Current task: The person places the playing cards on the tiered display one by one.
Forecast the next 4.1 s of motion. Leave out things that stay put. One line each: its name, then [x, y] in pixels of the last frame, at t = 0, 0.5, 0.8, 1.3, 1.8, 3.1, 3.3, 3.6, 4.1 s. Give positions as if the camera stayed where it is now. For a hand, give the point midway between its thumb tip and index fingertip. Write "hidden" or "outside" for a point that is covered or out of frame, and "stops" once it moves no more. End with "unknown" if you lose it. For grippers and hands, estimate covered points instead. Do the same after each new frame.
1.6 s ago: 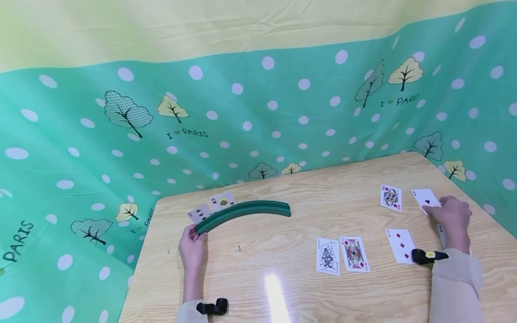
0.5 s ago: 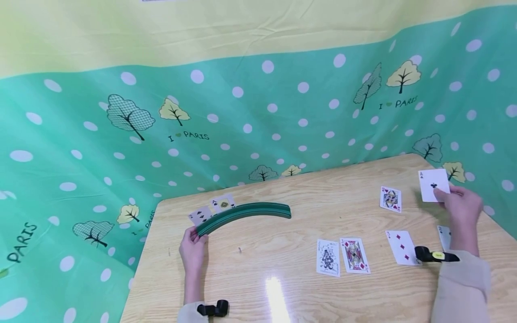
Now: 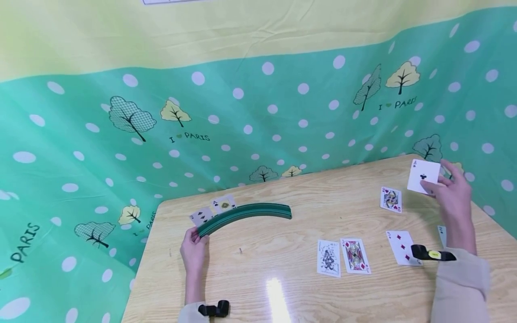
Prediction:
ace of clubs playing card: [423, 177] [405, 173] [389, 172] [357, 166] [333, 175] [306, 179] [303, 177] [294, 176] [278, 180]
right hand: [431, 171] [412, 167] [396, 162] [367, 155] [340, 159] [312, 163] [307, 160] [298, 160] [279, 166]

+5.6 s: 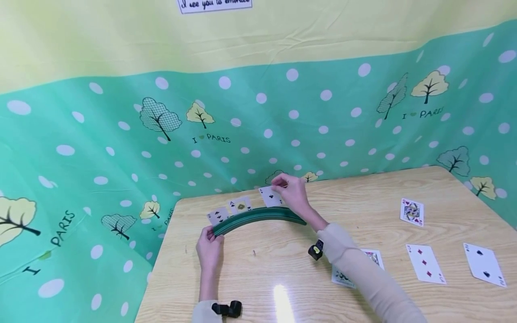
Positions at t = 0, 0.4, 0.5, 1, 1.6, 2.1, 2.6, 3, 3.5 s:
right hand: [268, 186] [267, 188] [266, 189] [265, 193] [272, 193] [306, 190] [346, 186] [374, 184] [396, 190]

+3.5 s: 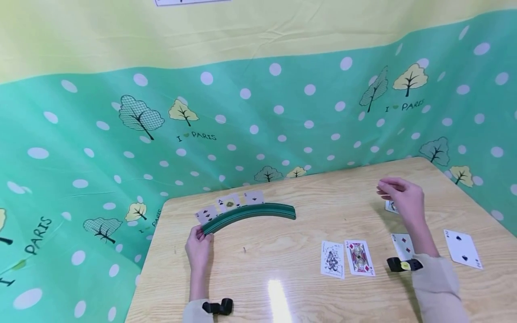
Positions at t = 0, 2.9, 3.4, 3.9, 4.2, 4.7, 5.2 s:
two of spades playing card: [463, 249] [460, 250] [450, 225] [432, 202] [426, 192] [418, 191] [409, 182]
right hand: [381, 182] [458, 239] [456, 210] [445, 189] [440, 180] [430, 179] [425, 172]

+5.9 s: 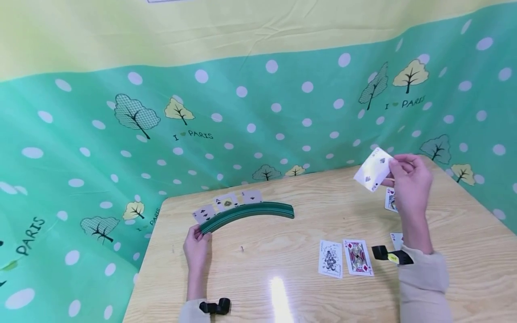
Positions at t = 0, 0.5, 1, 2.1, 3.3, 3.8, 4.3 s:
two of spades playing card: [374, 169] [363, 171] [348, 170] [308, 180] [290, 187] [285, 192] [283, 194]
right hand: [394, 159] [379, 160] [360, 159] [315, 167] [296, 180] [290, 186] [287, 189]

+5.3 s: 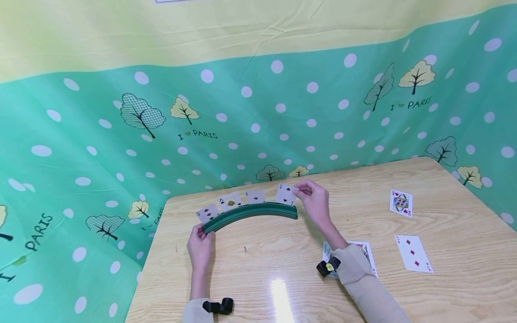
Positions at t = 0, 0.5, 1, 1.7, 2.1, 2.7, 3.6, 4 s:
black-and-white joker playing card: [327, 252] [327, 252] [327, 252] [327, 252] [327, 252] [335, 261] [331, 250] [319, 235]
right hand: [291, 190] [289, 192] [284, 194] [300, 182] [320, 196] [322, 249] [321, 234] [315, 222]

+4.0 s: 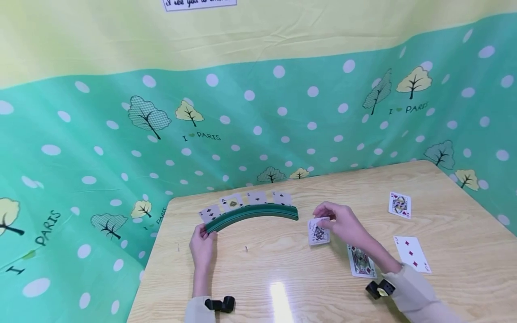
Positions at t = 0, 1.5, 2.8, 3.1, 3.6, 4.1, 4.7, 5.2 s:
black-and-white joker playing card: [319, 231] [292, 208] [256, 197] [240, 200] [225, 207] [215, 210] [212, 214] [213, 216]
right hand: [315, 222] [294, 199] [262, 190] [246, 193] [228, 202] [219, 206] [215, 208] [215, 210]

